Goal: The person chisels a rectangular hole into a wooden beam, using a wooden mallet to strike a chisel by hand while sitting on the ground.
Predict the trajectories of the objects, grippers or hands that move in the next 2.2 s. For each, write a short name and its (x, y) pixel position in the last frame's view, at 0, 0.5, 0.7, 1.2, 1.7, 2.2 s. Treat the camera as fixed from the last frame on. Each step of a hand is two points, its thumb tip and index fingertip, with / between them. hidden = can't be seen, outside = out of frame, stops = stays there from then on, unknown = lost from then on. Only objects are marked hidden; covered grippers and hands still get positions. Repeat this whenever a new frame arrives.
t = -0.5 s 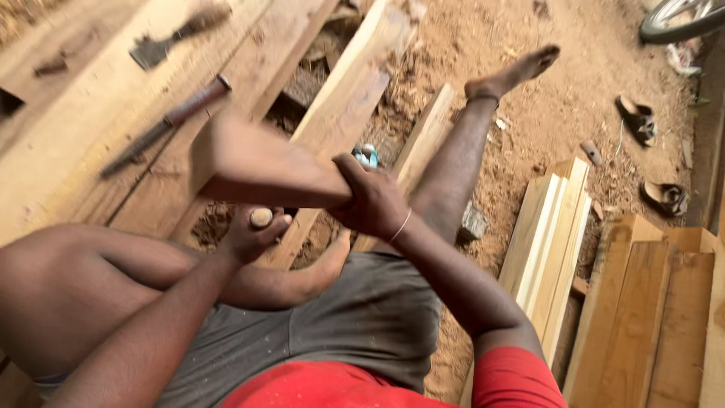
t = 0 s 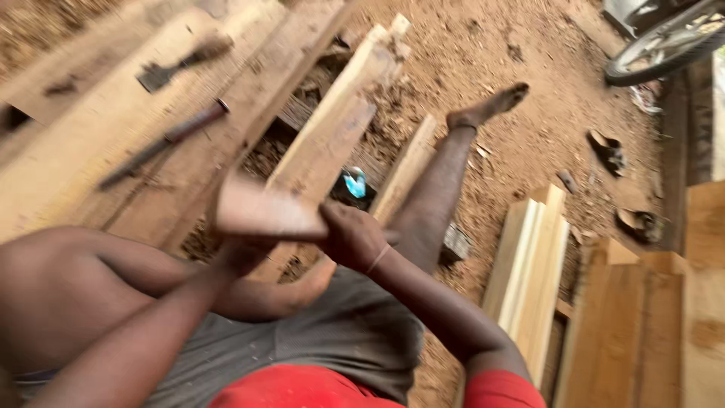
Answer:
wooden mallet: (289, 218) (290, 234) (294, 207) (315, 234) (324, 239) (323, 227)
chisel with round metal-ringed wooden handle: (257, 231) (259, 233) (259, 234) (214, 232) (218, 231) (213, 215)
left hand: (278, 236)/(275, 230) (281, 239)/(276, 231) (275, 232)/(267, 236) (244, 217)/(231, 229) (247, 221)/(230, 230) (243, 207)/(228, 222)
right hand: (319, 230)/(324, 207) (318, 245)/(321, 228) (303, 264)/(309, 235) (305, 240)/(309, 240) (313, 257)/(315, 264) (311, 249)/(311, 247)

